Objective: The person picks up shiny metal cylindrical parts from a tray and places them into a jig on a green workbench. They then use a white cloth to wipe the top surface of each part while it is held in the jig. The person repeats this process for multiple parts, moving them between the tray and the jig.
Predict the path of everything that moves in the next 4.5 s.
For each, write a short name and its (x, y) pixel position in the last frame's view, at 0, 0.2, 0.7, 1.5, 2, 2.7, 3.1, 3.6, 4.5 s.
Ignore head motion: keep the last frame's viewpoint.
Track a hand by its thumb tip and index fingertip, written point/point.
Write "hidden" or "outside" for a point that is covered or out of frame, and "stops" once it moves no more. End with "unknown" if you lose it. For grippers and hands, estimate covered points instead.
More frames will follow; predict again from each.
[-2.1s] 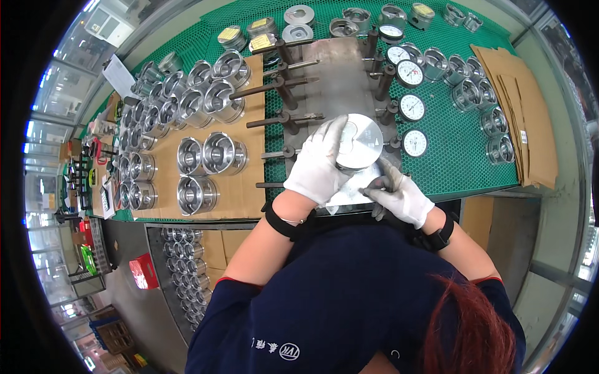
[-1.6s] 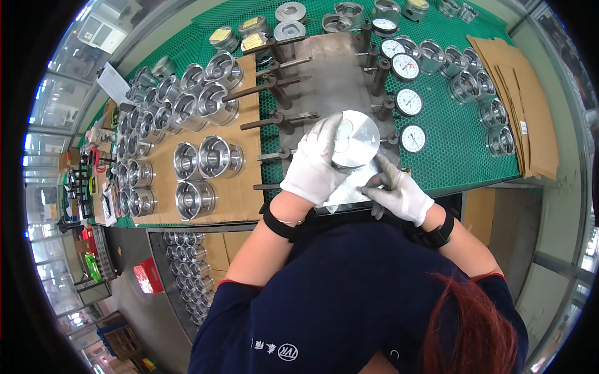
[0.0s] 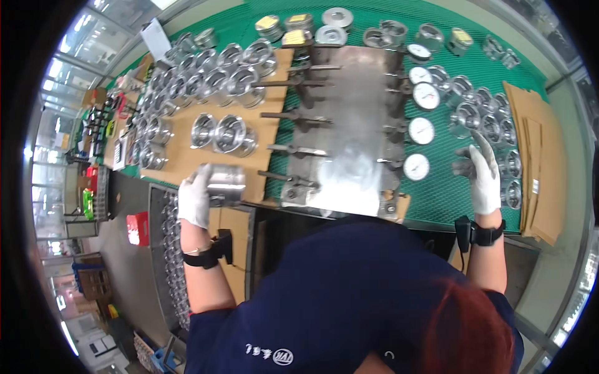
shiny metal piston: (223, 184) (303, 186) (345, 175) (355, 152) (357, 154) (452, 130) (440, 110) stops
shiny metal piston: (234, 136) (234, 136) (234, 136) (234, 136) (234, 136) (232, 133) (224, 168) (340, 185) (358, 154)
left hand: (212, 166)/(217, 170) (275, 187)/(283, 179) (346, 201)/(350, 144) (352, 175)/(353, 123) (352, 174)/(349, 130) (251, 133)/(238, 131) (214, 150)/(224, 158) (314, 186)/(325, 180) (348, 180)/(351, 122)
right hand: (469, 148)/(467, 130) (340, 224)/(355, 148) (355, 204)/(366, 148) (357, 205)/(379, 174) (358, 204)/(384, 163) (449, 138)/(442, 140) (451, 120)/(450, 117) (340, 220)/(362, 141) (359, 207)/(379, 170)

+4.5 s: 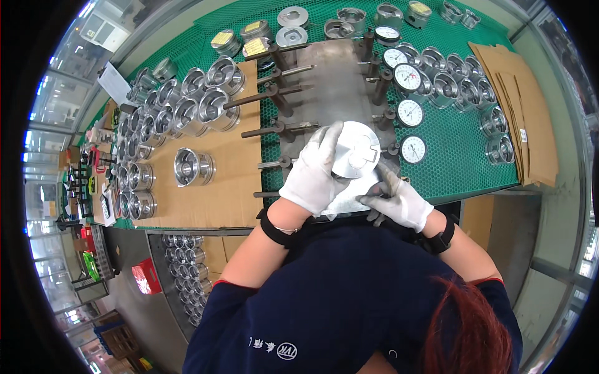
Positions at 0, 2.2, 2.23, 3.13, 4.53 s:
shiny metal piston: (353, 151) (477, 131) (477, 131) (477, 131) hidden
shiny metal piston: (193, 167) (348, 191) (349, 189) (355, 149) hidden
left hand: (349, 180)/(339, 121) (322, 206)/(317, 204) (324, 205)/(316, 194) (354, 174)/(341, 122) (278, 298)/(277, 291)
right hand: (366, 203)/(374, 161) (358, 223)/(356, 150) (360, 218)/(355, 148) (369, 200)/(377, 160) (487, 141)/(481, 144)

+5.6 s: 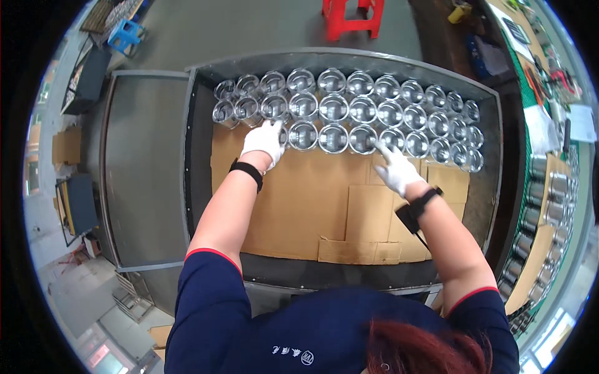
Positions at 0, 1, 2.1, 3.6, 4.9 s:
shiny metal piston: hidden hidden hidden (517, 305) (491, 350)
bunch of shiny metal pistons: (288, 121) (286, 138) (514, 266) (551, 254) (551, 254)
bunch of shiny metal pistons: (348, 123) (356, 190) (535, 298) hidden hidden
left hand: (283, 145)/(279, 123) (295, 144)/(293, 135) (501, 269)/(510, 261) (474, 307)/(480, 295) (483, 353)/(500, 351)
right hand: (378, 169)/(377, 143) (363, 205)/(363, 185) (522, 296)/(532, 285) (506, 307)/(512, 305) (473, 357)/(477, 348)

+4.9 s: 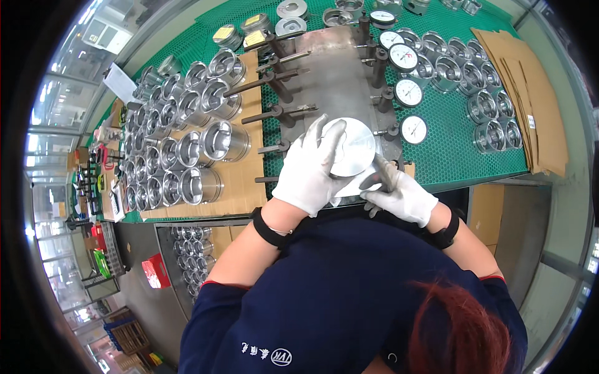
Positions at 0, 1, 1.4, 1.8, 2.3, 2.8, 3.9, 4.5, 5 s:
shiny metal piston: (348, 148) (352, 131) (423, 168) (460, 109) (459, 102) stops
shiny metal piston: (199, 185) (199, 185) (199, 185) (199, 183) (240, 193) (339, 161) (353, 131) (439, 182) (432, 108)
left hand: (353, 174)/(341, 122) (350, 159)/(345, 105) (325, 170)/(326, 133) (214, 187)/(198, 188) (209, 182)/(219, 179) (325, 180)/(317, 135) (353, 156)/(338, 105) (297, 154)/(288, 124) (240, 146)/(226, 146)
right hand: (367, 196)/(372, 157) (363, 183)/(378, 145) (441, 157)/(437, 127) (461, 115)/(453, 117) (437, 132)/(433, 101) (348, 185)/(331, 127) (363, 181)/(379, 145) (452, 172)/(446, 140) (434, 115)/(427, 118)

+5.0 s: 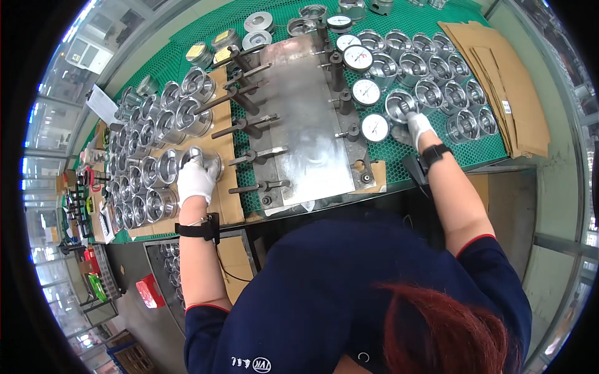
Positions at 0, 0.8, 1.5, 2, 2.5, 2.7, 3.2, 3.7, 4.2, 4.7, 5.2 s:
shiny metal piston: (401, 106) (393, 96) stops
shiny metal piston: (200, 165) (296, 177) (315, 142) (315, 135) (418, 160) (446, 130) (437, 126) (431, 127) stops
shiny metal piston: (170, 166) (170, 166) (170, 166) (170, 166) (170, 166) (176, 168) (187, 183) (301, 174) (315, 154) (314, 136) (314, 146)
left hand: (215, 161)/(203, 161) (275, 195)/(276, 174) (321, 166)/(298, 118) (319, 158)/(297, 111) (234, 151)/(216, 126) (183, 176)/(165, 171) (182, 170)/(175, 177) (274, 189)/(272, 195) (318, 178)/(299, 129) (319, 159)/(299, 111) (317, 159)/(296, 120)
right hand: (403, 113)/(397, 117) (307, 207)/(303, 130) (332, 189)/(346, 151) (331, 183)/(345, 149) (434, 160)/(427, 132) (452, 140)/(445, 137) (443, 134)/(450, 127) (311, 209)/(304, 133) (338, 192)/(341, 149) (330, 184)/(347, 145) (339, 179)/(348, 130)

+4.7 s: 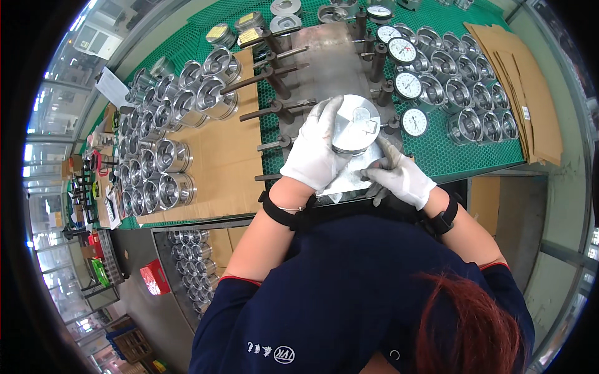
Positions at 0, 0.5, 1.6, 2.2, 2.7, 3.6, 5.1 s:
bunch of shiny metal pistons: hidden hidden (460, 116) (438, 100) (435, 108) (476, 174) (466, 307)
left hand: (355, 149)/(339, 97) (355, 149)/(337, 106) (202, 186)/(186, 180) (216, 211)/(190, 204) (247, 249)/(223, 243) (409, 207)/(394, 176) (408, 89)/(403, 76)
right hand: (365, 175)/(379, 137) (375, 171)/(385, 121) (464, 122)/(467, 105) (435, 111)/(432, 90) (438, 124)/(434, 96) (483, 189)/(479, 166) (463, 312)/(469, 309)

